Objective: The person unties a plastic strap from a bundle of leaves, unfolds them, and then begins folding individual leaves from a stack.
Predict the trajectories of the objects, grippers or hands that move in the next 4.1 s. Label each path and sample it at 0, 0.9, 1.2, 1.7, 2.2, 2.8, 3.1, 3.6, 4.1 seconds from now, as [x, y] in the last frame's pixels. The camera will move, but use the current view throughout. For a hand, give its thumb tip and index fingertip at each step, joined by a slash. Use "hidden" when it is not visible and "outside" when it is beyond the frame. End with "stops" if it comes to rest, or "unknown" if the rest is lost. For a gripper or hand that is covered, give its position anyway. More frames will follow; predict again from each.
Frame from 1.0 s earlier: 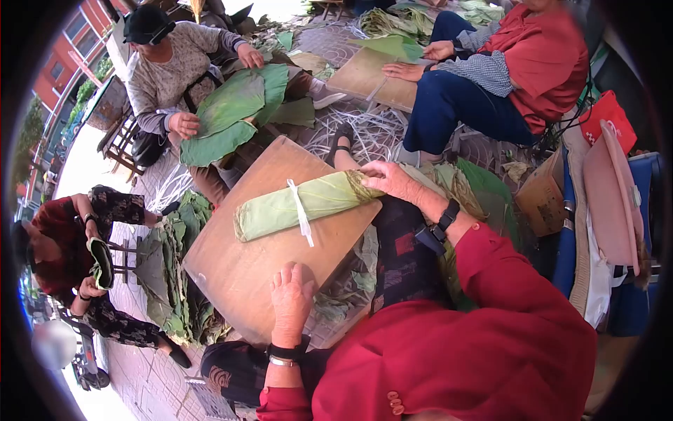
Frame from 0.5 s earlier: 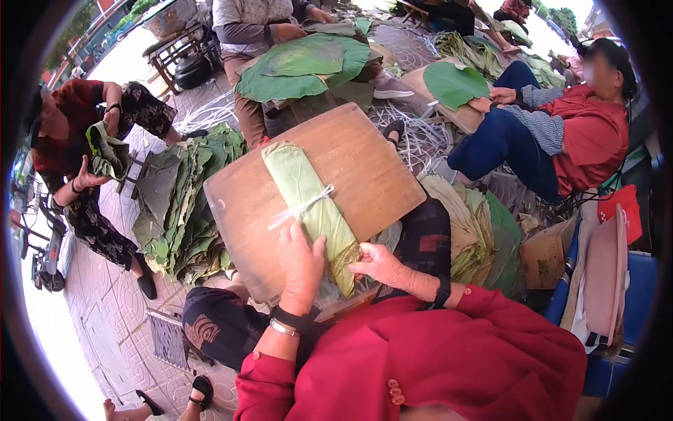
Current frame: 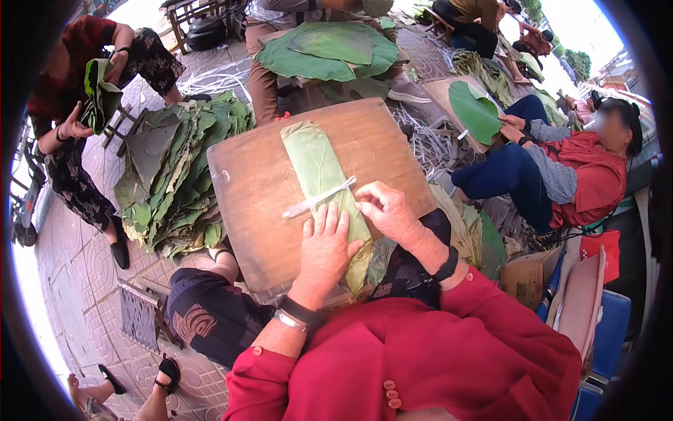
rolled bundle of green leaves: [327, 200] [330, 201] [329, 192] [333, 204] [369, 201] [341, 175] [340, 176] [307, 187] [316, 184]
white plastic strap: [321, 198] [325, 196] [317, 194] [336, 190] [389, 173] [415, 149] [360, 188] [486, 135] hidden
left hand: [359, 243]/[345, 212] [358, 241]/[342, 212] [358, 245]/[343, 212] [353, 235]/[316, 195] [347, 227]/[324, 201] [326, 217]/[310, 202] [328, 217]/[320, 203] [302, 209]/[298, 203] [322, 209]/[309, 204]
right hand: [360, 204]/[363, 199] [357, 190]/[349, 182] [349, 187]/[350, 184] [354, 189]/[346, 191] [393, 165]/[386, 167] [439, 155]/[431, 158] [388, 191]/[386, 194] [489, 129]/[486, 130] [404, 177]/[411, 155]

